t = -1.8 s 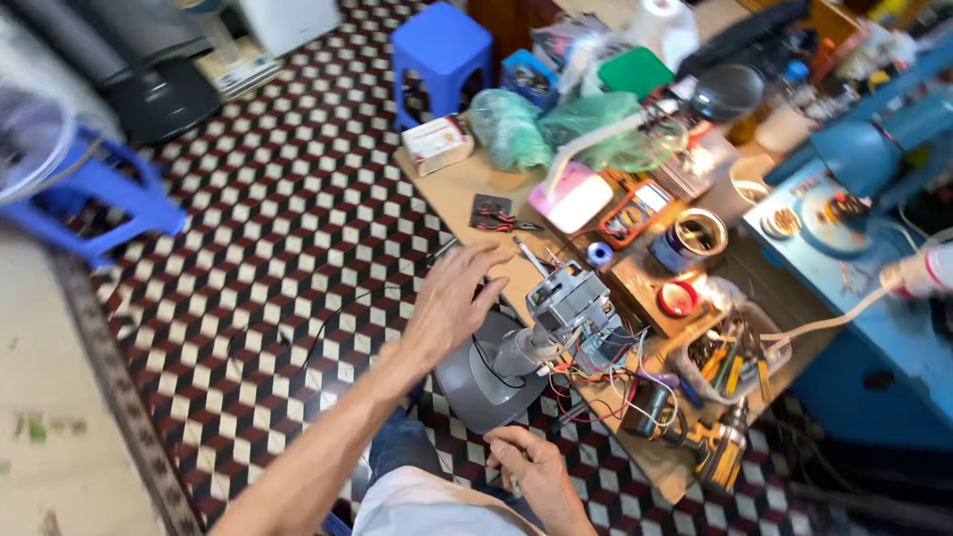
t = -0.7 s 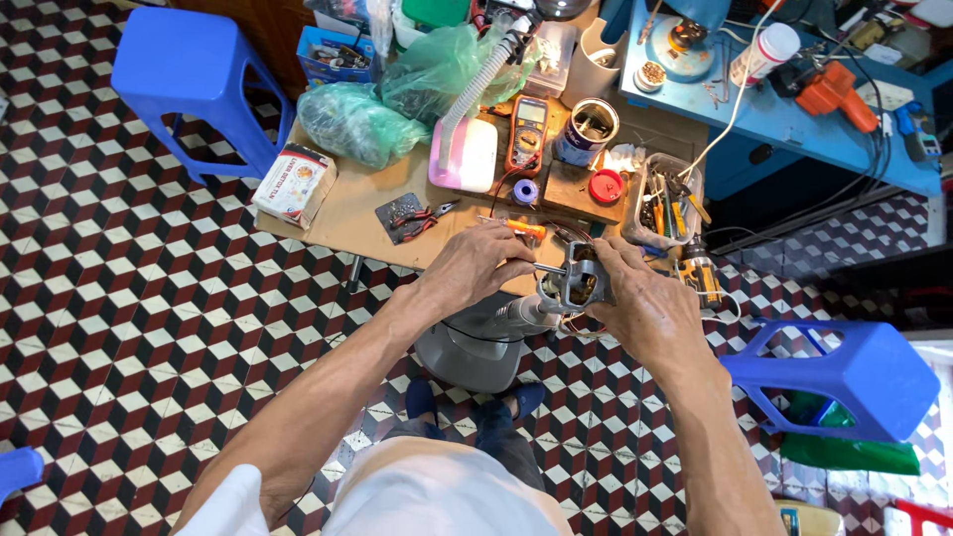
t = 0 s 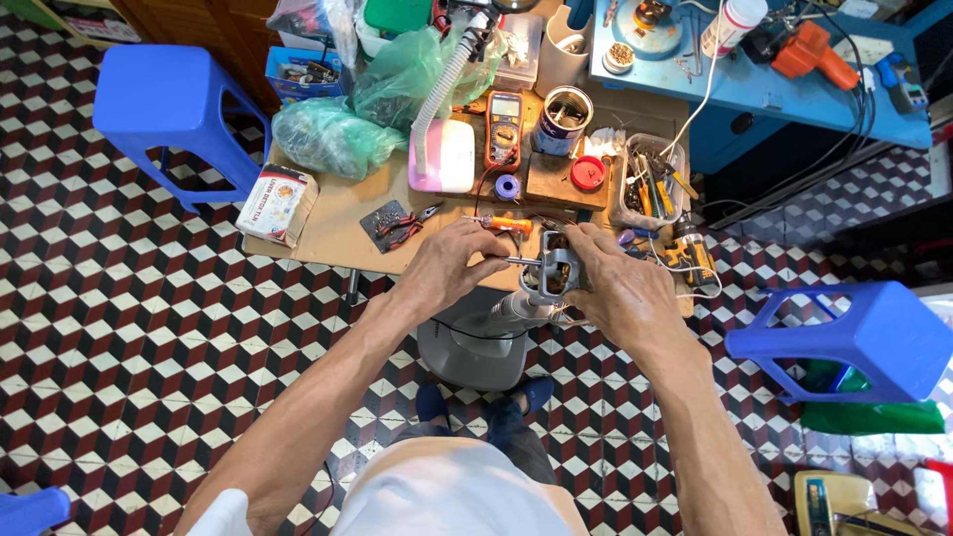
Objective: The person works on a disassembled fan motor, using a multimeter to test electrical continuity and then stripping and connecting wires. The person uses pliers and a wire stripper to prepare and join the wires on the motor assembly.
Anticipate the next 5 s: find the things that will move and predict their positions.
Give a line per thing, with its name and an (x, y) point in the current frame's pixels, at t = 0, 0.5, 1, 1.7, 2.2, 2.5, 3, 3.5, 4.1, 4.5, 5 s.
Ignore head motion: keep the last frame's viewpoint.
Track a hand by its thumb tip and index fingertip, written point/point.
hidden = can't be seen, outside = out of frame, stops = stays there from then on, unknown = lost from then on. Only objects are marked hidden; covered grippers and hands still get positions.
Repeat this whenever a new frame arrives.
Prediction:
left hand: (503, 266)/(500, 254) (497, 257)/(485, 275) (492, 272)/(484, 269) (485, 260)/(475, 283) (485, 261)/(474, 286) (486, 265)/(480, 279) (498, 259)/(502, 258) (502, 255)/(507, 257) (530, 296)/(539, 312) (538, 300)/(541, 311) (536, 304)/(543, 311)
right hand: (569, 303)/(570, 226) (565, 307)/(567, 232) (570, 312)/(567, 235) (563, 309)/(562, 235) (560, 310)/(563, 233) (561, 308)/(563, 233) (565, 303)/(566, 231) (562, 301)/(564, 227) (519, 401)/(514, 399) (526, 401)/(520, 402) (534, 389)/(530, 383)

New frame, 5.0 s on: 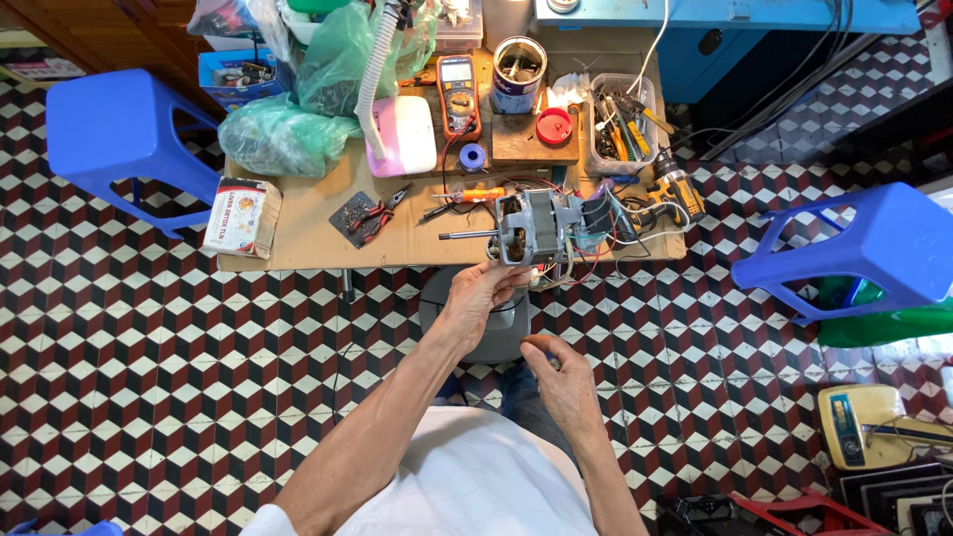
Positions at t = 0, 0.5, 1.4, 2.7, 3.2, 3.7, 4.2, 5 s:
grey sleeved motor wire bundle: (564, 271) (562, 269) (560, 266) (571, 258) (578, 256) (576, 261) (580, 262) (554, 281)
left hand: (514, 262)/(524, 268) (512, 300)/(522, 306) (495, 272)/(510, 253) (504, 260)/(495, 220) (514, 254)/(506, 225) (519, 252)/(516, 230) (526, 248)/(525, 233) (495, 270)/(505, 257)
right hand: (525, 348)/(522, 342) (521, 343)/(517, 337) (521, 267)/(511, 271) (541, 261)/(529, 263) (527, 252)/(520, 265) (530, 261)/(517, 279) (530, 260)/(513, 268) (516, 280)/(506, 292)

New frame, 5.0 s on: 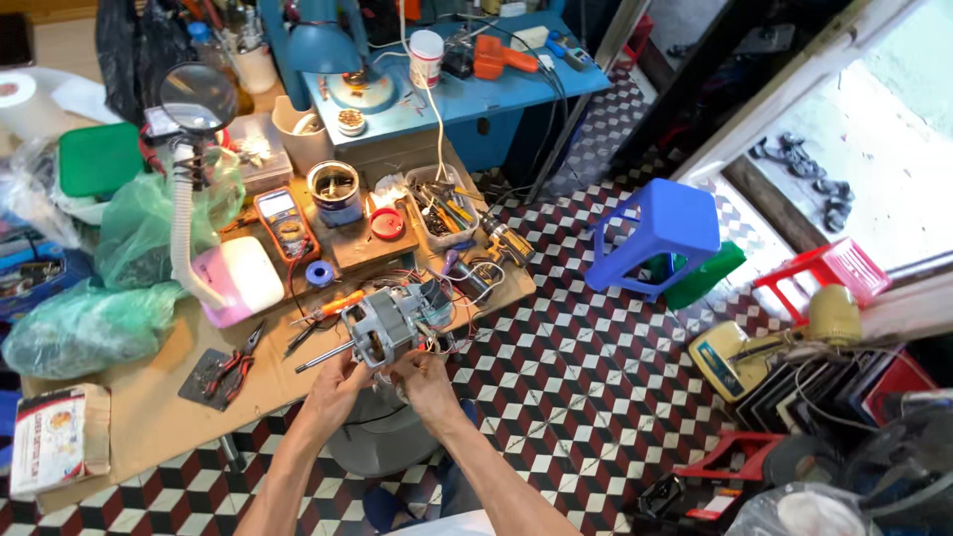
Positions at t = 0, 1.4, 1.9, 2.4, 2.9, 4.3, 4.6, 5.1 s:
grey fan motor on its stand: (384, 323) (391, 337) (388, 307) (384, 305) (376, 300) (355, 302) (354, 306) (367, 307)
grey sleeved motor wire bundle: (426, 348) (424, 353) (435, 328) (431, 326) (426, 322) (389, 325) (393, 327) (406, 327)
left hand: (370, 360)/(377, 345) (369, 368)/(365, 346) (378, 344)/(364, 338) (385, 342)/(395, 350) (384, 332)/(391, 332) (359, 326)/(365, 328) (360, 333)/(362, 333) (369, 340)/(372, 346)
right hand: (392, 361)/(387, 376) (401, 372)/(394, 375) (406, 345)/(393, 344) (401, 343)/(391, 351) (442, 385)/(435, 399) (470, 407)/(459, 416) (398, 362)/(394, 349) (382, 349)/(375, 351)

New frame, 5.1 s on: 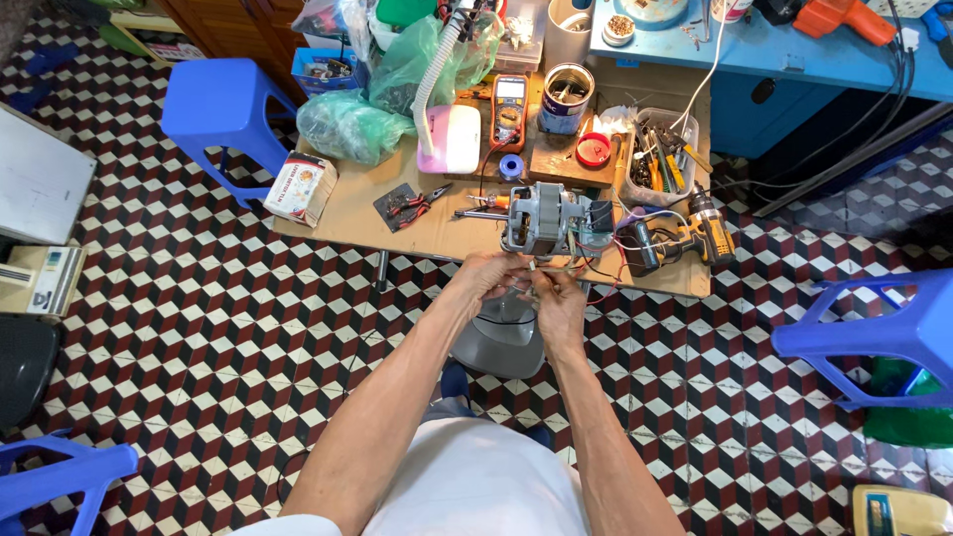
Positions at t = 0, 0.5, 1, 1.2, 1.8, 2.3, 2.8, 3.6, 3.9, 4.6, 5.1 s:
grey sleeved motor wire bundle: (567, 262) (577, 265) (574, 262) (575, 257) (579, 256) stops
left hand: (530, 254)/(529, 261) (536, 258)/(535, 266) (530, 259)/(531, 266) (533, 254)/(532, 263) (538, 252)/(538, 256) (542, 249)/(542, 256) (533, 275)/(521, 267) (543, 262)/(534, 255) stops
right hand: (536, 268)/(529, 267) (548, 271)/(545, 266) (551, 265)/(541, 261) (551, 260)/(544, 254) (555, 264)/(552, 253) (551, 261)/(553, 251) (557, 259)/(559, 250) (563, 258)/(562, 249) (565, 259)/(564, 250) (559, 263)/(559, 253) (581, 264)/(574, 261)

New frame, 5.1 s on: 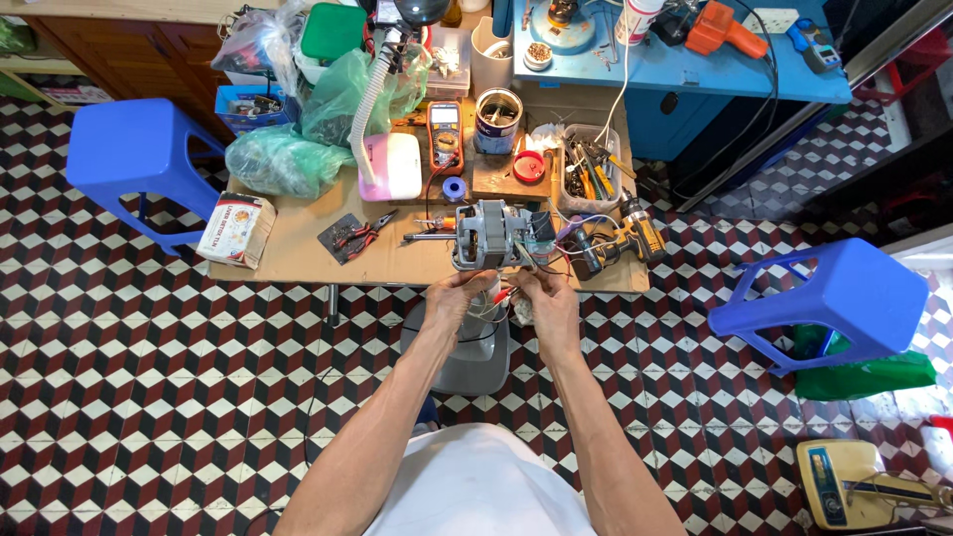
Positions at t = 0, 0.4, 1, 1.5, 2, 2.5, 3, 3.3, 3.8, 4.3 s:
grey sleeved motor wire bundle: (527, 268) (525, 265) (524, 265) (523, 266) (524, 266) (522, 275) (515, 298) (516, 297) (524, 296) (530, 299)
test lead with red alligator clip: (500, 296) (500, 296) (500, 296) (500, 296) (495, 288) (506, 299) (517, 311) (524, 314) (527, 311) hidden
left hand: (492, 278)/(491, 274) (487, 274)/(488, 270) (486, 274)/(487, 274) (493, 272)/(491, 273) (488, 280)/(492, 278) (496, 294)/(497, 294) (486, 322)/(490, 324) (491, 322)/(494, 328) (499, 325)/(504, 327) (499, 336)/(506, 337)
right hand: (524, 274)/(518, 273) (512, 266)/(500, 267) (512, 270)/(503, 268) (504, 275)/(499, 276) (510, 275)/(505, 277) (517, 287)/(513, 285) (545, 327)/(542, 324) (539, 326)/(529, 305) (552, 310)/(535, 299) (536, 311)/(522, 303)

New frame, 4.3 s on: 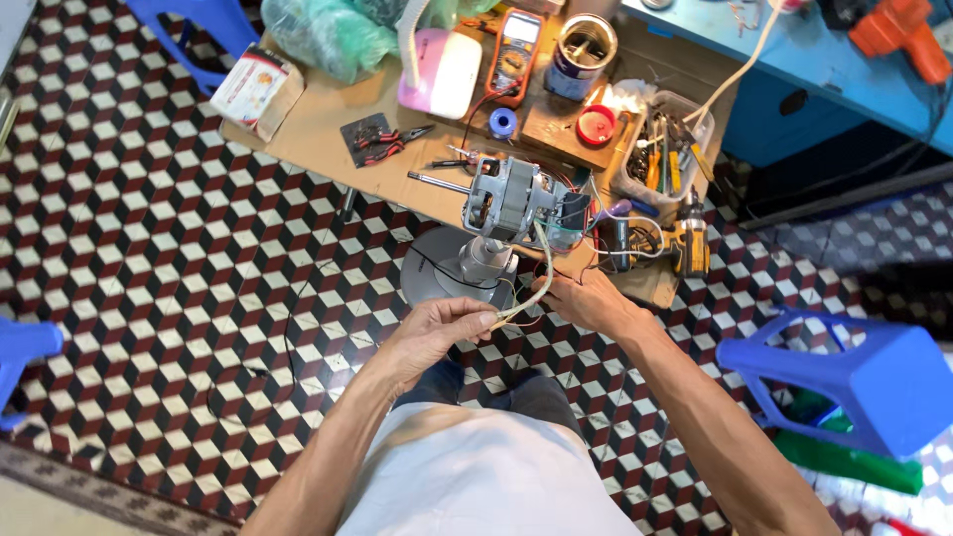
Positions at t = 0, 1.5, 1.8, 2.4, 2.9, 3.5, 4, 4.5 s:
grey sleeved motor wire bundle: (539, 290) (503, 253) (500, 248) (494, 239) (490, 235) (489, 251) (487, 253) (483, 268)
test lead with red alligator clip: hidden (561, 287) (566, 284) (574, 292) (568, 280) outside outside hidden
left hand: (490, 319)/(499, 320) (485, 290)/(488, 291) (480, 291)/(480, 289) (475, 281)/(479, 282) (468, 284)/(474, 279) (480, 296)/(483, 292) (484, 303)/(487, 299) (483, 312)/(484, 309)
right hand: (544, 297)/(534, 282) (571, 289)/(563, 276) (579, 282)/(566, 271) (578, 289)/(571, 275) (574, 278)/(571, 263) outside/(781, 19) outside (592, 95)/(583, 98)

